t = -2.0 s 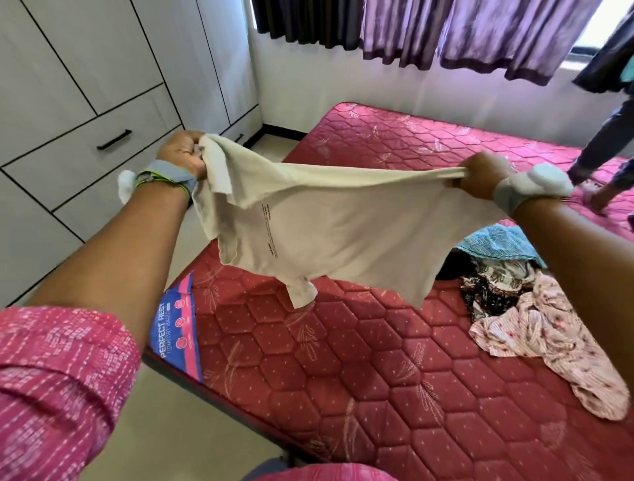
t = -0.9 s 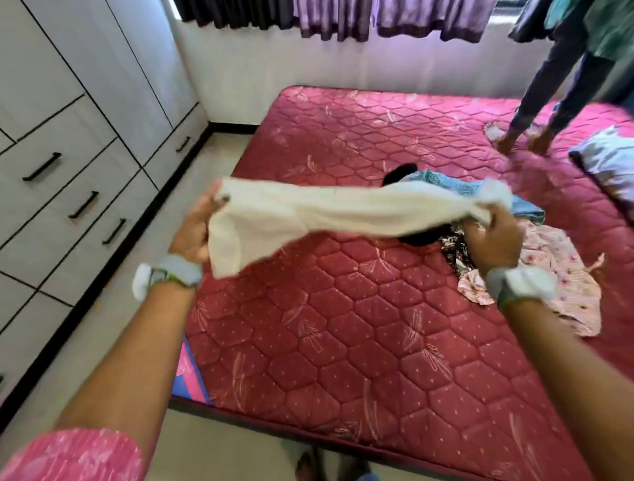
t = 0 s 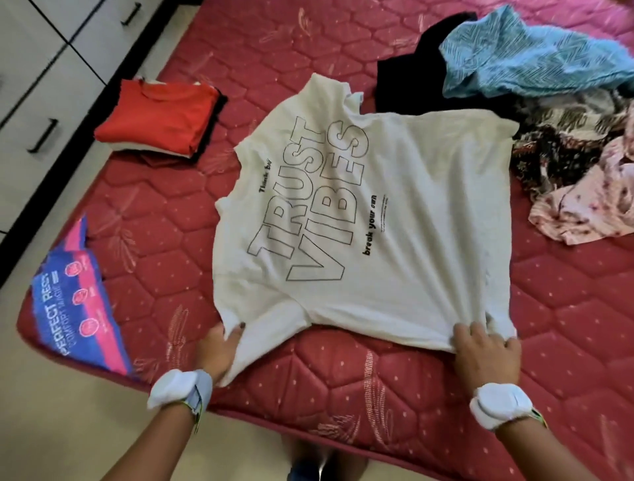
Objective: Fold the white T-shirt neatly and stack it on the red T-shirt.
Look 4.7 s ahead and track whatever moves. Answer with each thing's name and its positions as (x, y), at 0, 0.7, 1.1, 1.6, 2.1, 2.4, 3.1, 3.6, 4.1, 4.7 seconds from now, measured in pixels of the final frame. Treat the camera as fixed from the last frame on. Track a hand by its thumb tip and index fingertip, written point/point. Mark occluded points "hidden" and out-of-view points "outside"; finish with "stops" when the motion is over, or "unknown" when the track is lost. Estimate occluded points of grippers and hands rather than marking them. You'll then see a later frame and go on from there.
white printed T-shirt: (367, 223) (359, 232) (370, 182) (369, 187) (367, 187) (376, 189) (378, 189) (375, 192) (378, 190) (363, 199)
left hand: (239, 327)/(234, 332) (244, 289)/(249, 298) (239, 189)/(235, 197) (222, 218)/(211, 225) (346, 249)/(349, 233) (364, 260)/(362, 245) (366, 220)/(345, 226) (417, 295)/(410, 264) (343, 274)/(359, 246) (205, 258)/(222, 233)
right hand: (469, 347)/(468, 349) (283, 312)/(281, 311) (328, 193)/(325, 209) (335, 208)/(341, 215) (388, 306)/(400, 288) (458, 313)/(462, 315) (537, 232)/(526, 255) (527, 262)/(535, 272) (415, 293)/(406, 266) (328, 273)/(313, 261)

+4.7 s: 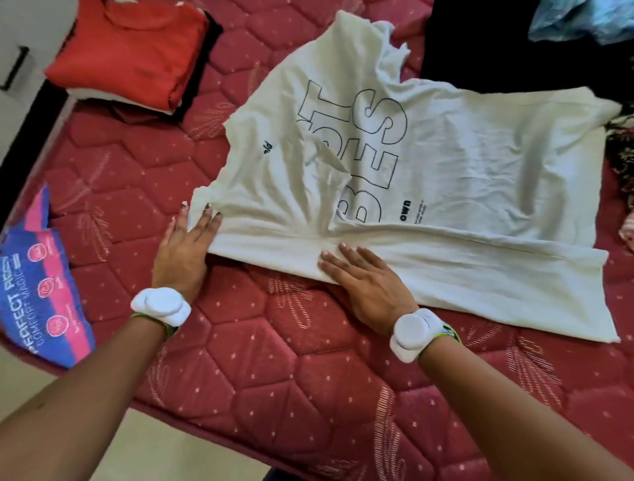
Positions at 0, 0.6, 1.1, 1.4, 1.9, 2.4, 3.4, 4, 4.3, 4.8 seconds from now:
white printed T-shirt: (396, 188) (394, 179) (372, 175) (373, 188) (381, 196) (382, 195) (390, 180) (392, 183) (402, 180) (417, 194)
left hand: (189, 253)/(212, 219) (272, 228)/(274, 197) (245, 172)/(278, 198) (228, 185)/(256, 202) (220, 228)/(206, 211) (234, 187)/(229, 174) (311, 221)/(315, 194) (445, 276)/(446, 231) (473, 264)/(467, 223) (462, 124)/(454, 95)
right hand: (341, 285)/(323, 264) (319, 184)/(335, 173) (300, 196)/(290, 189) (281, 257)/(270, 256) (291, 276)/(293, 256) (328, 234)/(327, 222) (370, 228)/(400, 223) (553, 273)/(581, 289) outside (604, 155)/(620, 154)

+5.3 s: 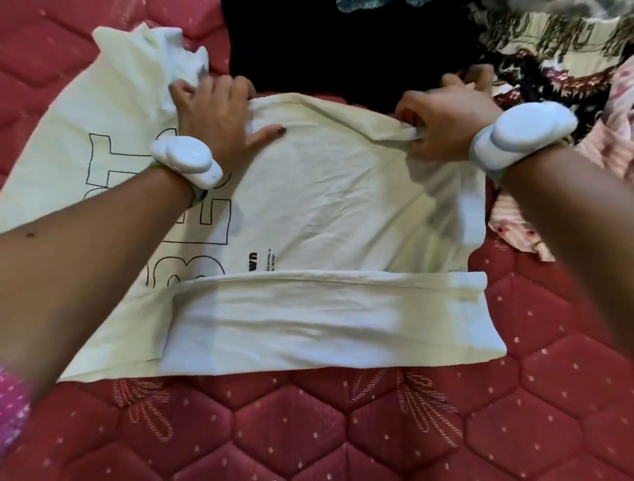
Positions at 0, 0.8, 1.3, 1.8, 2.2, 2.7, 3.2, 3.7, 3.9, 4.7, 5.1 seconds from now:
white printed T-shirt: (272, 223) (243, 270) (214, 277) (204, 280) (185, 286) (179, 289) (198, 288) (183, 292) (193, 288) (201, 295) (193, 286)
left hand: (278, 123)/(235, 98) (192, 260)/(198, 237) (93, 218)/(104, 213) (3, 187)/(60, 198) outside (46, 251)/(44, 226) (61, 246)/(35, 211) (43, 213)/(3, 180) (47, 238)/(34, 214) outside (65, 278)/(55, 241)
right hand: (414, 141)/(411, 114) (470, 277)/(465, 263) (104, 174)/(165, 164) (116, 314)/(90, 295) (112, 328)/(104, 298) (111, 212)/(140, 201) (166, 206)/(171, 191) (174, 207)/(137, 195) (173, 231)/(162, 233) (139, 273)/(149, 262) (89, 289)/(100, 240)

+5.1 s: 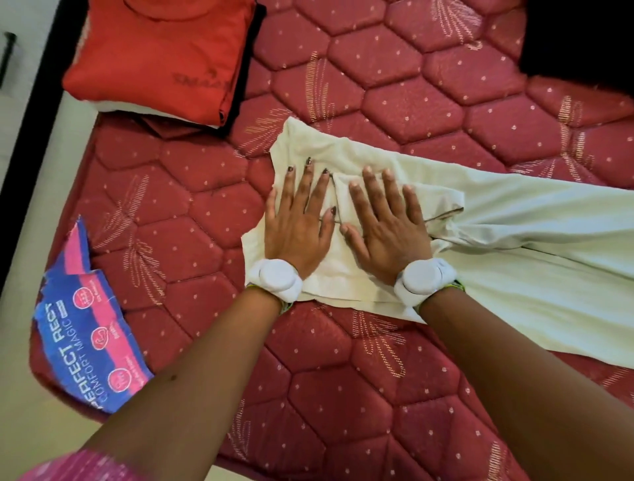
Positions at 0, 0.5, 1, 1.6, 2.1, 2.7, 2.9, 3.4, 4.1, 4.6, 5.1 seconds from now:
white printed T-shirt: (461, 243) (456, 247) (459, 247) (460, 249) (511, 245) (471, 266) (478, 235) (501, 252) (502, 252) (511, 254) (479, 250)
left hand: (328, 210)/(322, 175) (280, 233)/(272, 236) (302, 203)/(299, 207) (263, 202)/(263, 181) (299, 151)/(277, 149) (321, 126)/(294, 107) (369, 200)/(362, 165) (502, 252)/(501, 208) (625, 271)/(617, 270) outside (442, 183)/(457, 193)
right hand: (347, 224)/(360, 183) (329, 220)/(326, 204) (341, 171)/(333, 160) (326, 225)/(327, 197) (433, 177)/(447, 160) (428, 159)/(441, 134) (378, 203)/(389, 166) (549, 251)/(574, 217) outside outside (589, 199)/(590, 180)

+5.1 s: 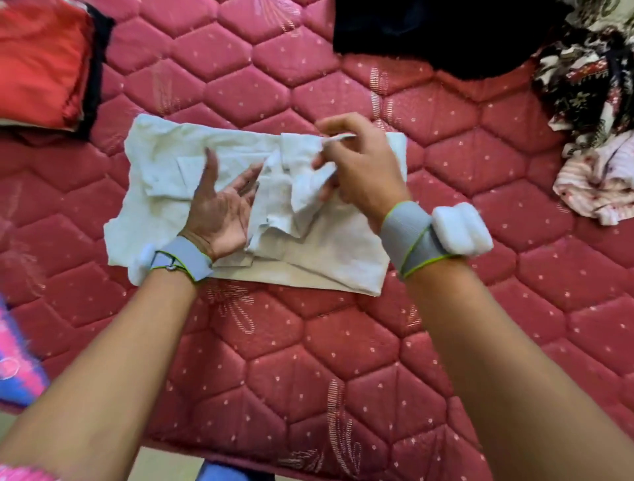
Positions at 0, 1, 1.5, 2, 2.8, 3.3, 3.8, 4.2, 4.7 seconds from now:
white printed T-shirt: (272, 208) (262, 203) (257, 200) (254, 201) (206, 198) (152, 117) (200, 206) (211, 208) (109, 122)
left hand: (224, 153)/(274, 164) (269, 255)/(266, 251) (265, 236)/(255, 213) (271, 197)/(278, 180) (139, 193)/(130, 181) (84, 109)/(122, 103) (92, 191)/(133, 194) (119, 215)/(122, 235) outside
right hand: (333, 152)/(323, 135) (277, 129)/(286, 142) (360, 166)/(373, 155) (291, 205)/(316, 173) (194, 180)/(233, 189) (43, 141)/(21, 82) (185, 240)/(193, 217) (235, 177)/(265, 186) (39, 64)/(65, 25)

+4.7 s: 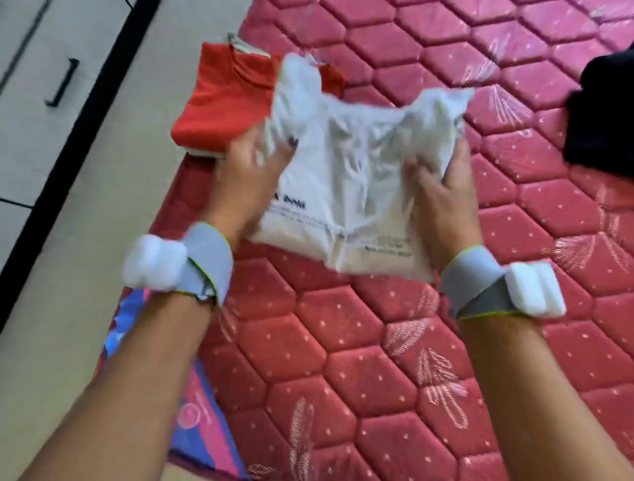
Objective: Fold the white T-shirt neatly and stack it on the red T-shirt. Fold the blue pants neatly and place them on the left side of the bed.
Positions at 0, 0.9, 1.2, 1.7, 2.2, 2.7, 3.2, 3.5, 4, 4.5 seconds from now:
white printed T-shirt: (352, 183) (258, 96) stops
blue patterned pants: hidden hidden outside outside outside outside (496, 280) (453, 291) outside hidden
left hand: (288, 120)/(284, 124) (239, 123)/(221, 82) (482, 215)/(472, 178) outside outside outside/(614, 347) (430, 300)/(419, 296) (451, 350)/(406, 316) unknown
right hand: (402, 152)/(421, 118) (335, 164)/(363, 155) (500, 227)/(517, 207) outside outside outside (565, 333)/(560, 333) (511, 397)/(519, 374) unknown

